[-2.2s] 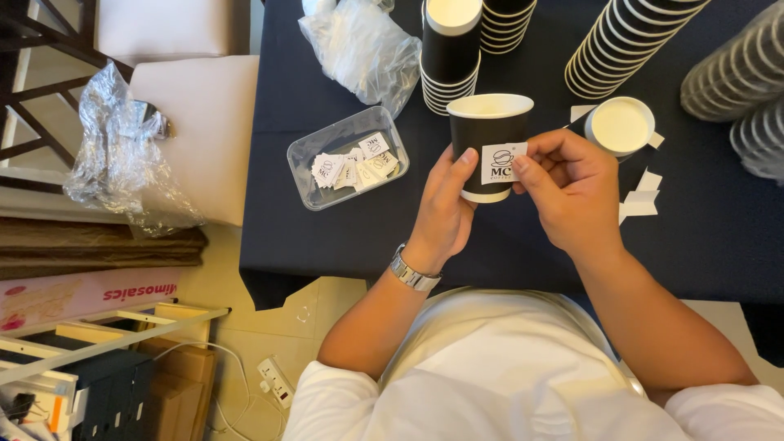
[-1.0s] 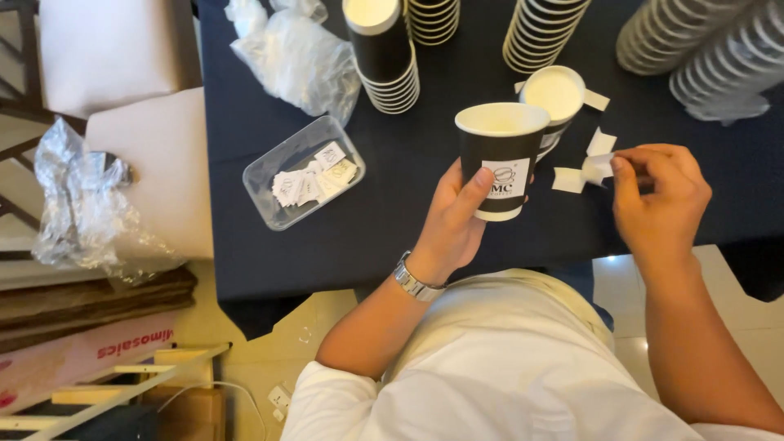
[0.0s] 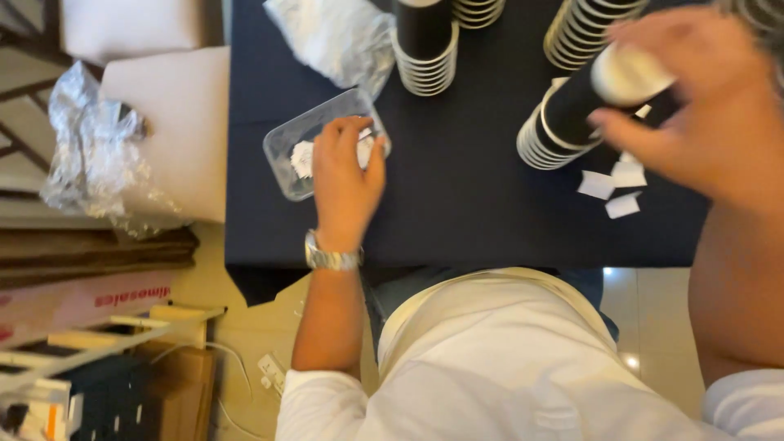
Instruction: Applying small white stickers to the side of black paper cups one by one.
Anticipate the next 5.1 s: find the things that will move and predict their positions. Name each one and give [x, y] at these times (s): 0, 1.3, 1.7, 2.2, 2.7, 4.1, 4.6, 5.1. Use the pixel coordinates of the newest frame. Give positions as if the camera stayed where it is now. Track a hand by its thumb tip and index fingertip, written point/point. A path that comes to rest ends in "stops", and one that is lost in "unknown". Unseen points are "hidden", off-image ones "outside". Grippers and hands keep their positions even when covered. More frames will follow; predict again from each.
black paper cup: [600, 96] [580, 73] stops
white logo sticker: hidden [531, 149] [528, 138] [530, 149] [575, 94] [576, 71] stops
left hand: [377, 140]/[371, 124] [507, 157]/[509, 146] [520, 169]/[522, 159] [522, 189]/[527, 178] [580, 146]/[583, 132] [575, 123]/[590, 105] [575, 124]/[589, 108] [572, 129]/[587, 108]
right hand: [597, 111]/[612, 33] [512, 157]/[575, 124] [535, 160]/[542, 154] [537, 180]/[549, 174] [587, 134]/[602, 133] [596, 136]/[603, 116] stops

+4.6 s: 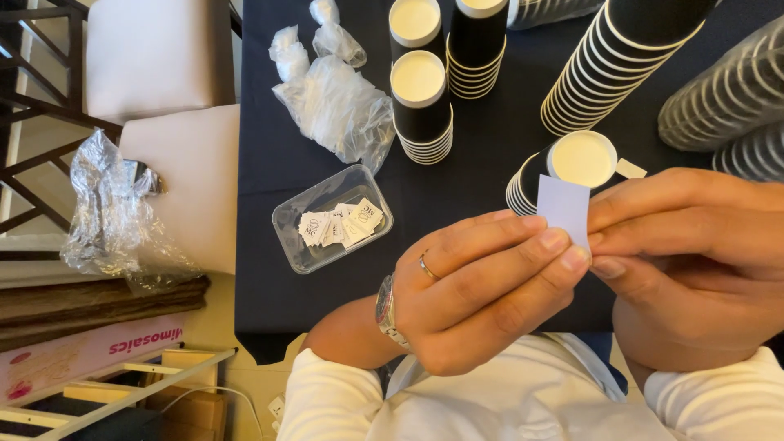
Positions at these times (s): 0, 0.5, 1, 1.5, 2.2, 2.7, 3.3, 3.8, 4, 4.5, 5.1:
white logo sticker: [564, 207] [563, 206] [563, 205] [563, 207] [567, 198] [554, 173] [544, 170] [557, 169] [575, 151] [561, 150] [554, 154]
left hand: [563, 273]/[575, 261] [561, 275]/[573, 259] [563, 269]/[573, 257] [563, 273]/[573, 261] [570, 243]/[562, 226] [531, 189]/[528, 185] [529, 178]/[528, 179] [522, 172]/[516, 169] [535, 190]/[515, 142] [545, 180]/[539, 156] [543, 172]/[538, 157]
right hand: [590, 253]/[596, 240] [589, 259]/[591, 239] [584, 250]/[594, 237] [584, 251]/[594, 241] [570, 213]/[584, 223] [548, 225]/[582, 165] [545, 200]/[569, 165] [553, 191]/[625, 94] [572, 149]/[657, 85] [566, 149]/[645, 77] [533, 158]/[616, 89]

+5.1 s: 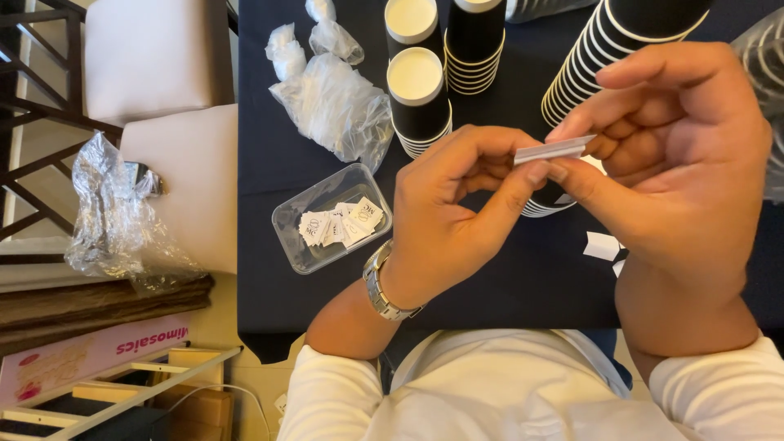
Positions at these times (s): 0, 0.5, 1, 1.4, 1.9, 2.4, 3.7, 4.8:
black paper cup: [418, 92] [418, 92] [418, 92] [449, 226] [464, 214] [463, 211] [488, 269] [496, 289]
short stack of black paper cups: [419, 142] [435, 188] [444, 216] [449, 232] [461, 223] [459, 221] [448, 226] [448, 226]
white logo sticker: [552, 149] [520, 173] [524, 142] [426, 205] [464, 164] [457, 154] [525, 175] [558, 193]
left hand: [541, 168]/[537, 153] [509, 162]/[518, 159] [470, 112]/[380, 26] [483, 224]/[456, 177] [503, 226]/[450, 180] [507, 221]/[456, 167] [604, 397]/[598, 399] outside
right hand: [532, 154]/[616, 82] [596, 135]/[570, 61] [542, 138]/[539, 116] [438, 196]/[432, 197] [484, 163]/[475, 164] [474, 155]/[471, 151] [549, 173]/[539, 163] [582, 197]/[576, 182]

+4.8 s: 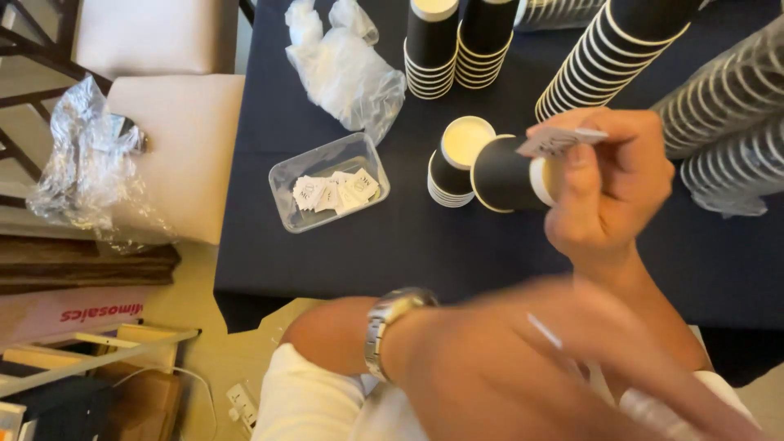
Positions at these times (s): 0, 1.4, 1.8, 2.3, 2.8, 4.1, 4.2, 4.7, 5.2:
black paper cup: [517, 173] [493, 205] [507, 206] [501, 199] [500, 201] [516, 210] [518, 205] [579, 138] [570, 131]
white logo sticker: [560, 141] [554, 270] [535, 240] [518, 227] [518, 226] [534, 250] [544, 243] hidden hidden
left hand: [577, 348]/[607, 345] [474, 218]/[491, 199] [504, 217]/[512, 180] [491, 212]/[499, 187] [511, 200]/[500, 185] [507, 247]/[520, 195] [518, 246]/[527, 204] [371, 166]/[370, 146] [370, 175]/[373, 165]
right hand: [581, 140]/[575, 135] [571, 261]/[554, 266] [548, 237]/[552, 238] [528, 222]/[531, 231] [533, 219]/[523, 224] [563, 234]/[534, 193] [572, 230]/[557, 191] [570, 155]/[610, 88] [564, 142]/[612, 84]

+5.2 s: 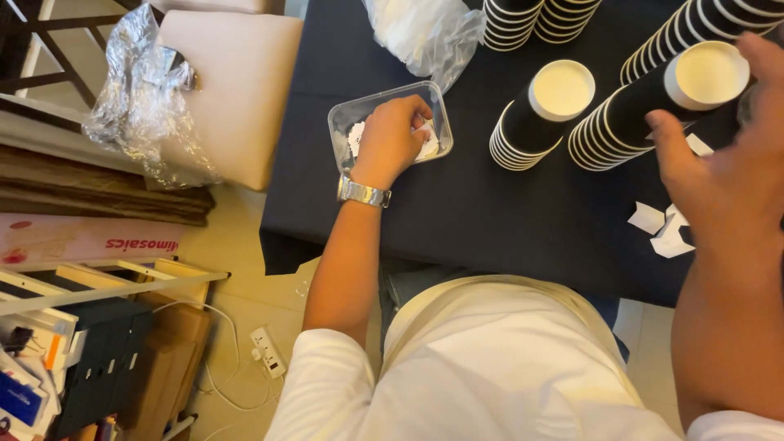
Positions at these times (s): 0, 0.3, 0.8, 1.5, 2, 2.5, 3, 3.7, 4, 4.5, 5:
white logo sticker: hidden [410, 120] [578, 174] [602, 173] [606, 179] [603, 178] [602, 188] [586, 175] [588, 183] stops
left hand: [424, 132]/[429, 122] [418, 114]/[421, 114] [571, 206]/[567, 141] [601, 205]/[610, 195] [602, 213]/[614, 207] [600, 213]/[612, 207] [589, 198]/[592, 198] [583, 187]/[586, 189] [563, 183]/[563, 183] [585, 201]/[583, 144] [590, 186]/[590, 168]
right hand: [662, 109]/[748, 39] [577, 185]/[604, 162] [583, 164]/[613, 169] [603, 203]/[617, 196] [602, 212]/[616, 209] [609, 208]/[618, 206] [604, 202]/[605, 217] [586, 193]/[591, 178] [606, 179]/[618, 136] [596, 196]/[600, 192] [580, 192]/[593, 177]

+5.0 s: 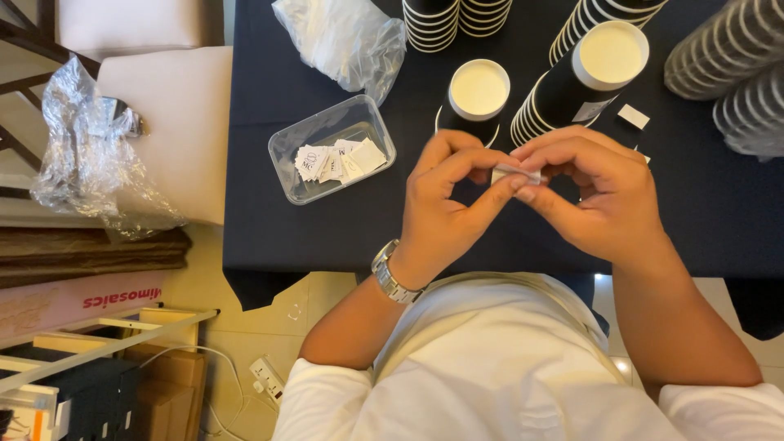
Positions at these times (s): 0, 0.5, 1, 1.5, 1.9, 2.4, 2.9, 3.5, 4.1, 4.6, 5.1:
short stack of black paper cups: [472, 104] [472, 104] [472, 104] [472, 104] [472, 104] [490, 161] [463, 140] [456, 125] [476, 117] [487, 122] [484, 120]
white logo sticker: [516, 175] [526, 158] [520, 160] [514, 216] [511, 171] [520, 136] [544, 165] [518, 177] [514, 223] [510, 187] [503, 175]
left hand: [519, 179]/[516, 161] [517, 177]/[513, 161] [515, 177]/[512, 160] [502, 203]/[515, 206] [499, 156]/[422, 66] [490, 209]/[481, 136] [506, 159]/[461, 76] [446, 110]/[467, 112] [482, 147]/[482, 123] [484, 138]/[500, 143] [489, 154]/[492, 139]
right hand: [513, 185]/[523, 169] [536, 166]/[539, 156] [525, 165]/[530, 155] [527, 219]/[505, 200] [521, 168]/[523, 165] [524, 130]/[508, 126] [552, 167]/[540, 161] [525, 169]/[518, 173] [521, 222]/[516, 224] [520, 186]/[524, 182] [509, 172]/[514, 176]

